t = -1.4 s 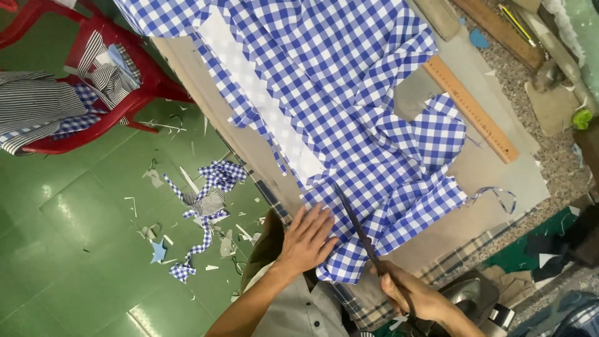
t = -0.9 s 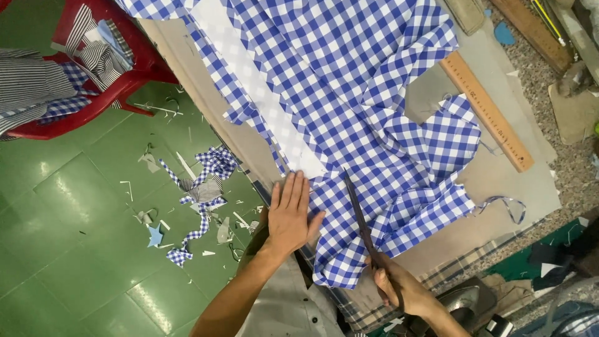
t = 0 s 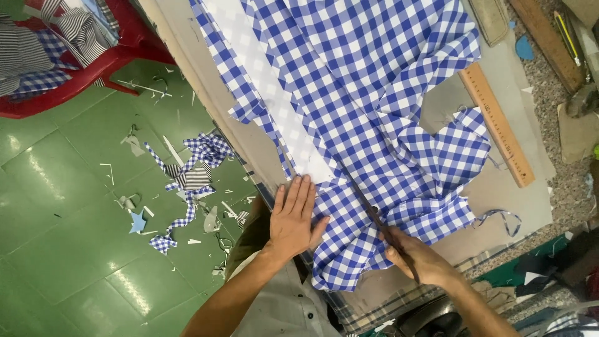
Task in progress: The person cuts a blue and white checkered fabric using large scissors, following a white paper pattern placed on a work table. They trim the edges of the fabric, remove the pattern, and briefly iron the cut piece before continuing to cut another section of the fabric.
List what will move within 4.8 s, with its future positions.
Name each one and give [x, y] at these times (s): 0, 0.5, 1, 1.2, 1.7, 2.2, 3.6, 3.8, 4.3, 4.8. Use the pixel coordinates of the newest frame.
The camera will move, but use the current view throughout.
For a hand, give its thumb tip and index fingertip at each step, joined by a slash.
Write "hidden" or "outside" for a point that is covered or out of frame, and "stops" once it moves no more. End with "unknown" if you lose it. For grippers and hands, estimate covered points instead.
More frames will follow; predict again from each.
large dark tailor's scissors: [377, 219] [363, 200] [361, 195] [348, 176] [340, 164] [328, 147] [282, 63] [283, 60] [287, 53] [282, 45]
left hand: [328, 216]/[313, 183] [327, 216]/[313, 182] [316, 197]/[296, 155] [296, 143]/[270, 97] [295, 139]/[270, 94] [294, 139]/[270, 96] [243, 40]/outside [243, 37]/outside [244, 39]/outside [213, 7]/outside
right hand: [385, 248]/[375, 235] [368, 230]/[358, 221] [364, 223]/[354, 215] [351, 206]/[344, 195] [345, 196]/[340, 191] [325, 165]/[335, 166] [275, 83]/[281, 105] [278, 76]/[281, 102] [284, 59]/[290, 93] [276, 57]/[287, 80]

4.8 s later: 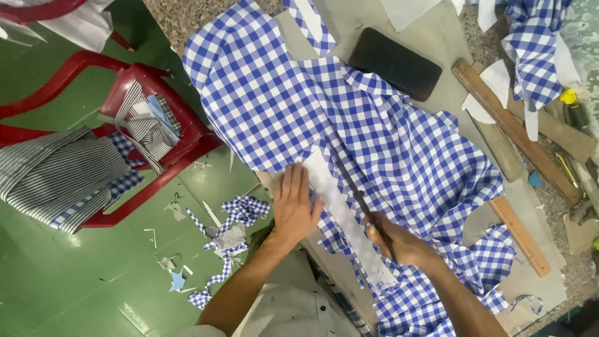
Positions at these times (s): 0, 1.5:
large dark tailor's scissors: [362, 203] [340, 283]
checkered fabric strip with white pattern: [344, 218] [235, 165]
left hand: [321, 193]/[307, 168] [173, 183]/[169, 171]
right hand: [367, 226]/[363, 221] [329, 309]/[318, 303]

